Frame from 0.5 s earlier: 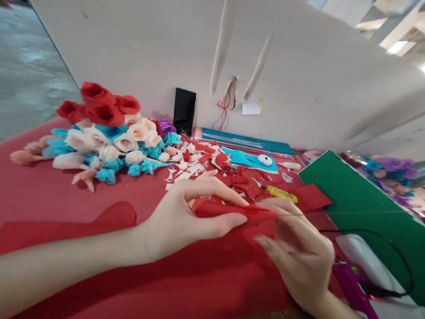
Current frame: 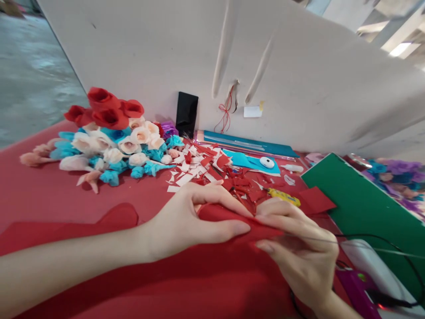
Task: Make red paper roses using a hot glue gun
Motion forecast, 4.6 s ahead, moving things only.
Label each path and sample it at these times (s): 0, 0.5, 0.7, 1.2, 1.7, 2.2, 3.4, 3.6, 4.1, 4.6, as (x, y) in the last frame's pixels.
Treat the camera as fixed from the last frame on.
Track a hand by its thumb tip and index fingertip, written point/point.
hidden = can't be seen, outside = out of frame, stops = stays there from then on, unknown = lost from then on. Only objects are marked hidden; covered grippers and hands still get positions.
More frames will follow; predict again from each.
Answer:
red paper rose on a wire stem: (226, 215) (229, 216) (229, 213) (223, 207) (225, 199) (233, 191) (235, 185) (236, 186) (243, 188) (248, 180)
left hand: (247, 228)/(254, 222) (252, 236)/(253, 215) (250, 232)/(251, 214) (244, 224)/(247, 206) (240, 208)/(241, 188) (242, 206)/(237, 185) (243, 210)/(233, 216) (243, 209)/(238, 219) (240, 207)/(247, 205) (242, 217)/(242, 210)
right hand: (253, 241)/(259, 221) (251, 248)/(259, 245) (253, 242)/(256, 245) (244, 229)/(242, 245) (236, 220)/(242, 237) (244, 206)/(245, 227) (237, 218)/(233, 234) (246, 214)/(227, 233) (236, 233)/(229, 240) (236, 227)/(235, 238)

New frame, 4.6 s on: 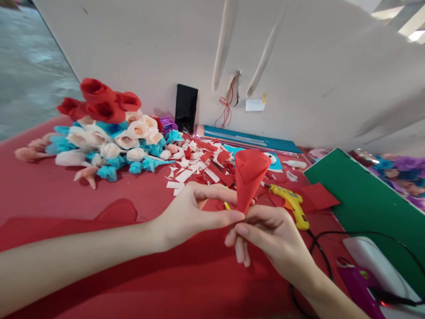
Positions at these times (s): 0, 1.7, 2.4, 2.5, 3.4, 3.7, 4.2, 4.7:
red paper rose on a wire stem: (250, 175) (245, 176) (247, 178) (248, 178) (235, 177) (236, 184) (234, 175) (230, 182)
left hand: (242, 214)/(243, 207) (237, 209)/(235, 196) (239, 211)/(237, 199) (238, 210)/(237, 197) (242, 210)/(240, 204) (244, 212)/(234, 201) (233, 200)/(237, 182) (228, 195)/(231, 192)

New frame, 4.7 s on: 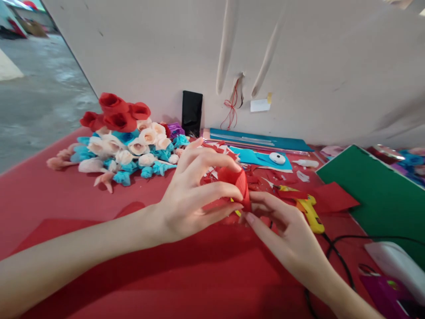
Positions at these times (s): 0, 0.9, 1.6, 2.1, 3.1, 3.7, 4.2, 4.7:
red paper rose on a wire stem: (236, 184) (243, 191) (245, 191) (243, 197) (238, 197) (241, 197) (242, 197) (244, 195)
left hand: (234, 198)/(236, 195) (237, 200)/(237, 205) (230, 194)/(232, 197) (239, 201)/(231, 201) (235, 197)/(232, 194) (232, 196)/(232, 189) (230, 190)/(233, 187) (224, 185)/(237, 182)
right hand: (245, 213)/(240, 203) (252, 210)/(242, 212) (257, 208)/(258, 229) (251, 210)/(248, 229) (249, 214)/(249, 193) (251, 211)/(249, 191) (254, 210)/(250, 191) (252, 205)/(243, 189)

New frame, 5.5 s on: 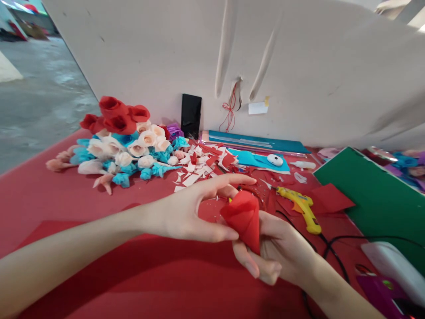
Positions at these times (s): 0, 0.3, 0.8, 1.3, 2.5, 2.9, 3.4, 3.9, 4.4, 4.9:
red paper rose on a wire stem: (243, 218) (240, 221) (233, 200) (230, 236) (233, 257) (231, 256) (233, 257) (237, 262) (240, 254) (245, 249)
left hand: (235, 235)/(255, 182) (232, 227)/(257, 190) (228, 204)/(243, 179) (235, 227)/(238, 232) (235, 243)/(234, 247) (232, 238)/(234, 243) (231, 240)/(235, 245) (224, 238)/(239, 250) (224, 232)/(249, 234) (226, 230)/(250, 225)
right hand: (247, 227)/(238, 238) (241, 229)/(232, 243) (243, 219)/(235, 209) (242, 230)/(235, 231) (238, 263)/(237, 260) (239, 258)/(237, 252) (240, 260)/(234, 251) (247, 268)/(241, 258) (252, 261)/(243, 244) (257, 252)/(243, 236)

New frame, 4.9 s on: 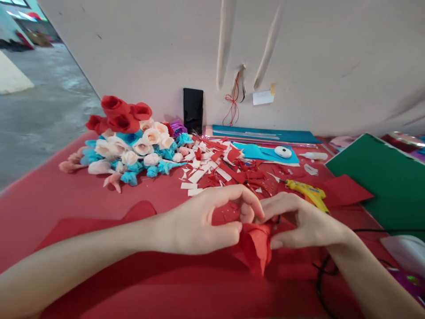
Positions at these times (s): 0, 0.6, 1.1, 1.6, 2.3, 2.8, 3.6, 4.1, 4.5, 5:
red paper rose on a wire stem: (256, 245) (265, 232) (262, 211) (258, 194) (237, 195) (233, 202) (226, 232) (226, 236) (231, 221) (248, 189)
left hand: (234, 226)/(261, 221) (256, 211)/(254, 216) (260, 207)/(263, 223) (250, 191)/(252, 211) (256, 219)/(261, 189) (252, 225)/(263, 197) (247, 240)/(259, 234) (248, 239)/(259, 233) (244, 229)/(263, 223) (220, 197)/(232, 180)
right hand: (268, 249)/(253, 231) (275, 234)/(260, 218) (270, 215)/(253, 206) (271, 197)/(253, 193) (249, 214)/(242, 203) (255, 213)/(244, 210) (257, 222)/(245, 223) (251, 229)/(244, 231) (248, 224)/(243, 231) (251, 206)/(243, 208)

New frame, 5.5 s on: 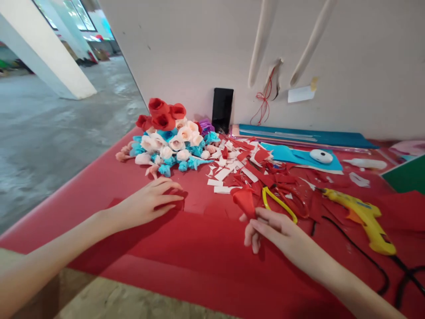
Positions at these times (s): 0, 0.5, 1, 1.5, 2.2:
red paper rose on a wire stem: (245, 202) (242, 203) (235, 216) (263, 191) (323, 222)
red paper petal: (174, 198) (169, 200) (177, 196) (209, 181) (305, 178)
left hand: (173, 202)/(184, 201) (169, 203)/(174, 206) (172, 184)/(172, 185) (203, 164)/(201, 164) (295, 186)/(309, 196)
right hand: (250, 218)/(253, 233) (246, 219)/(251, 231) (239, 229)/(244, 242) (260, 211)/(252, 207) (306, 213)/(295, 212)

